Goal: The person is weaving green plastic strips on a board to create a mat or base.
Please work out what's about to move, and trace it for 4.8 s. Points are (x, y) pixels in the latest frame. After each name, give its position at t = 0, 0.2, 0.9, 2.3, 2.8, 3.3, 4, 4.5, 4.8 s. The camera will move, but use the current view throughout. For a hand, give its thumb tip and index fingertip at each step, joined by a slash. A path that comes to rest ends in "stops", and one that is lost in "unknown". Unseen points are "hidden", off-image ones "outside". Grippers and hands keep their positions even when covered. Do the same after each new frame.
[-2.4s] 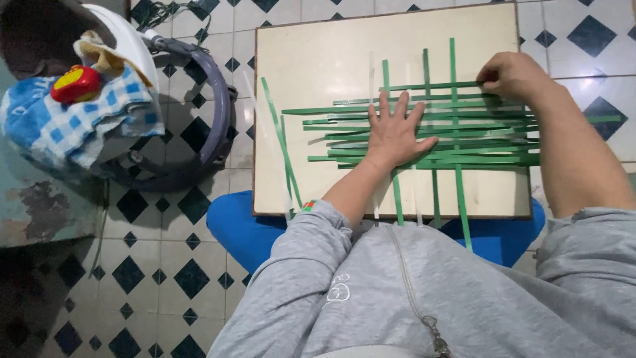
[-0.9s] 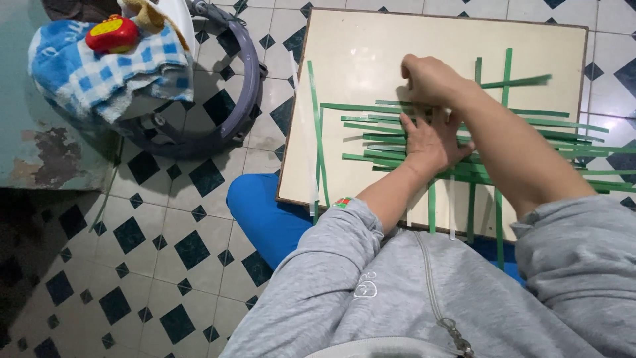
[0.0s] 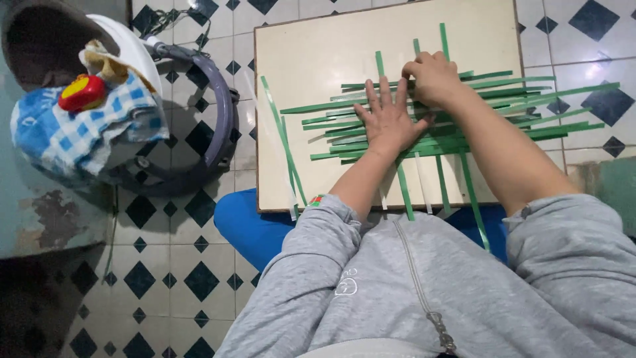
woven green strip mat: (432, 121) (432, 121) (426, 118) (457, 88) (425, 95) (413, 121) (391, 136) (365, 152) (383, 151)
bunch of green and white strips: (282, 144) (282, 144) (282, 144) (282, 144) (282, 144) (282, 144) (250, 164) (201, 161) (312, 127)
left hand: (433, 115)/(401, 77) (431, 116)/(402, 78) (398, 104)/(374, 87) (393, 90)/(392, 83) (460, 185)/(455, 152) (312, 160)/(280, 139) (258, 166)/(245, 170) (222, 174)/(219, 166) (319, 140)/(318, 130)
right hand: (410, 89)/(404, 75) (422, 85)/(404, 79) (461, 87)/(454, 71) (488, 92)/(505, 72) (408, 56)/(418, 42) (410, 92)/(417, 68) (380, 126)/(381, 93) (354, 140)/(346, 110) (329, 128)/(328, 123)

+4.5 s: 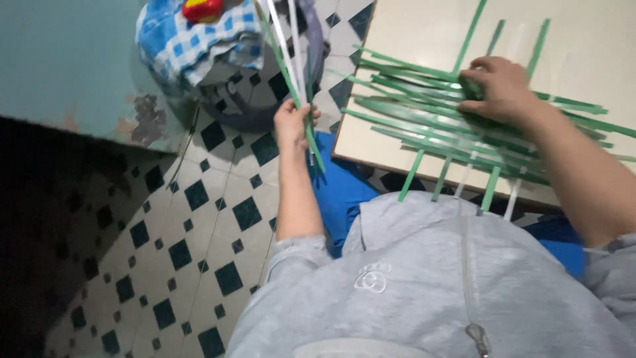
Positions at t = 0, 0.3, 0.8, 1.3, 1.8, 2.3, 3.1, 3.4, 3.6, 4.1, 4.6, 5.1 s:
woven green strip mat: (467, 119) (491, 121) (491, 121) (491, 121) (502, 104) (498, 102) (498, 102) (498, 102) (498, 102) (509, 99) (501, 97) (500, 95)
bunch of green and white strips: (296, 89) (424, 76) (349, 88) (394, 105) (426, 97) (379, 96) (407, 81) (395, 57) (490, 66) (487, 32) (426, 20) (485, 61)
translucent white plastic strip: hidden hidden hidden (416, 78) (463, 60) (403, 57) (557, 73) (625, 96) outside (589, 67) (531, 164) (508, 155)
green plastic strip: hidden (452, 74) (412, 117) (596, 182) (622, 150) (432, 99) hidden hidden hidden hidden hidden hidden
left hand: (313, 105)/(311, 98) (429, 89)/(431, 78) (359, 99)/(359, 95) (394, 130)/(395, 135) (421, 122)/(422, 126) (390, 116)/(392, 113) (416, 99)/(407, 87) (407, 74)/(405, 71) (489, 74)/(487, 95) (466, 61)/(467, 68) (426, 34)/(433, 38) (453, 80)/(457, 59)
right hand: (457, 106)/(459, 72) (445, 77)/(444, 74) (415, 102)/(411, 95) (596, 146)/(588, 152) (624, 133)/(613, 133) (429, 73)/(429, 70) (594, 28)/(596, 32) outside outside (580, 78)/(576, 68) (528, 166)/(523, 160) (493, 163)/(488, 157)

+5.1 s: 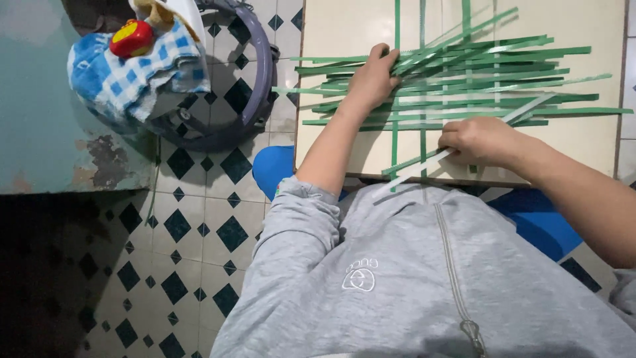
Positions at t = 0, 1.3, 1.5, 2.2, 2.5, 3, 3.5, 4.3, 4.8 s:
woven green strip mat: (442, 87) (454, 93) (453, 91) (444, 87) (445, 87) (447, 84) (453, 96) (456, 88) (449, 100)
bunch of green and white strips: (422, 55) (428, 54) (429, 52) (427, 54) (427, 54) (427, 55) (436, 43) (464, 61) (462, 69)
translucent white plastic strip: (462, 142) (506, 142) (487, 134) (445, 130) (447, 124) (448, 123) outside (477, 130) (470, 141)
left hand: (396, 78)/(395, 55) (399, 80)/(395, 53) (397, 79)/(395, 53) (398, 82)/(396, 55) (398, 81)/(397, 55) (397, 80)/(398, 56) (421, 57)/(428, 48) (433, 72)/(450, 55) (438, 80)/(449, 63)
right hand: (450, 152)/(445, 147) (511, 158)/(511, 140) (486, 143)/(484, 133) (445, 140)/(444, 125) (441, 131)/(438, 119) (432, 134)/(431, 115) (612, 64)/(607, 57) (477, 133)/(476, 125) (460, 149)/(463, 130)

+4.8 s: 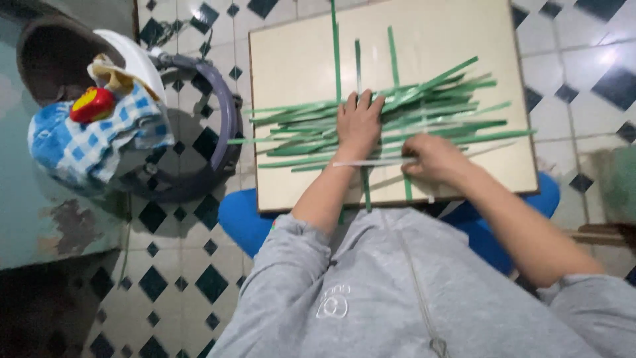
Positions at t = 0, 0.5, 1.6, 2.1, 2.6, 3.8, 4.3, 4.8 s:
bunch of green and white strips: (393, 99) (402, 98) (245, 162) (302, 187) (297, 182) stops
translucent white plastic strip: (412, 160) (453, 79) hidden hidden (507, 49) (511, 39) (477, 57) (466, 62)
left hand: (375, 111)/(382, 96) (379, 113)/(386, 97) (243, 182)/(239, 169) (292, 193)/(293, 175) (364, 140)/(362, 121) (408, 116)/(391, 83) stops
right hand: (404, 169)/(405, 152) (448, 79)/(439, 85) unknown

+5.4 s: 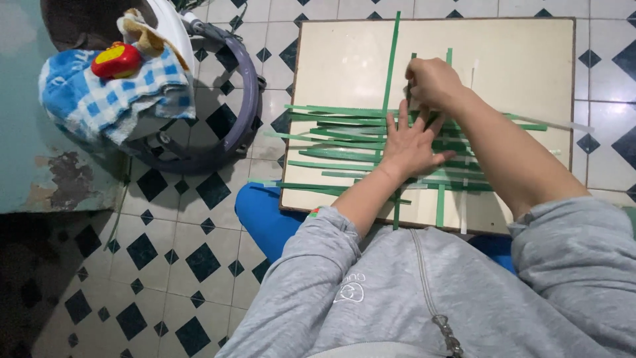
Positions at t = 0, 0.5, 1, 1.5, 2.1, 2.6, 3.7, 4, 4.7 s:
translucent white plastic strip: (502, 114) (499, 114) (484, 109) (494, 108) (467, 98) (446, 95) (444, 112) (443, 107) (443, 107)
left hand: (455, 152)/(444, 111) (455, 154)/(445, 116) (456, 150)/(444, 112) (456, 152)/(443, 114) (450, 153)/(438, 126) (454, 151)/(442, 113) (455, 152)/(441, 114) (432, 130)/(416, 103) (402, 115)/(391, 93)
right hand: (419, 91)/(410, 78) (513, 115)/(512, 105) (480, 106)/(482, 105) (426, 92)/(418, 85) (384, 96)/(376, 86) (447, 81)/(443, 77) (447, 100)/(434, 87) (481, 108)/(475, 92) (409, 159)/(402, 142)

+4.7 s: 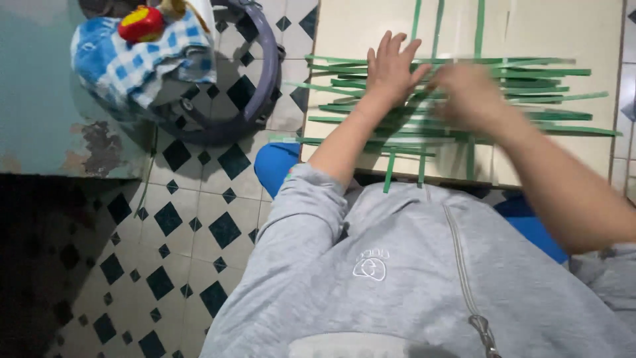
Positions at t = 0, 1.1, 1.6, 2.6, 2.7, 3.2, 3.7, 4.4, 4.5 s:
green plastic strip: hidden (537, 72) (619, 54) (604, 30) (586, 40) (607, 36) (584, 64) (586, 41) (584, 41)
left hand: (426, 64)/(416, 40) (379, 42)/(372, 21) (475, 86)/(461, 50) (476, 83)/(462, 47) (476, 82)/(461, 47) (475, 82)/(460, 46) stops
right hand: (432, 110)/(425, 92) (533, 83)/(532, 74) outside outside (628, 41)/(625, 36) (501, 37)/(493, 21) (499, 14)/(491, 12) (471, 29)/(467, 30) (469, 29)/(466, 29)

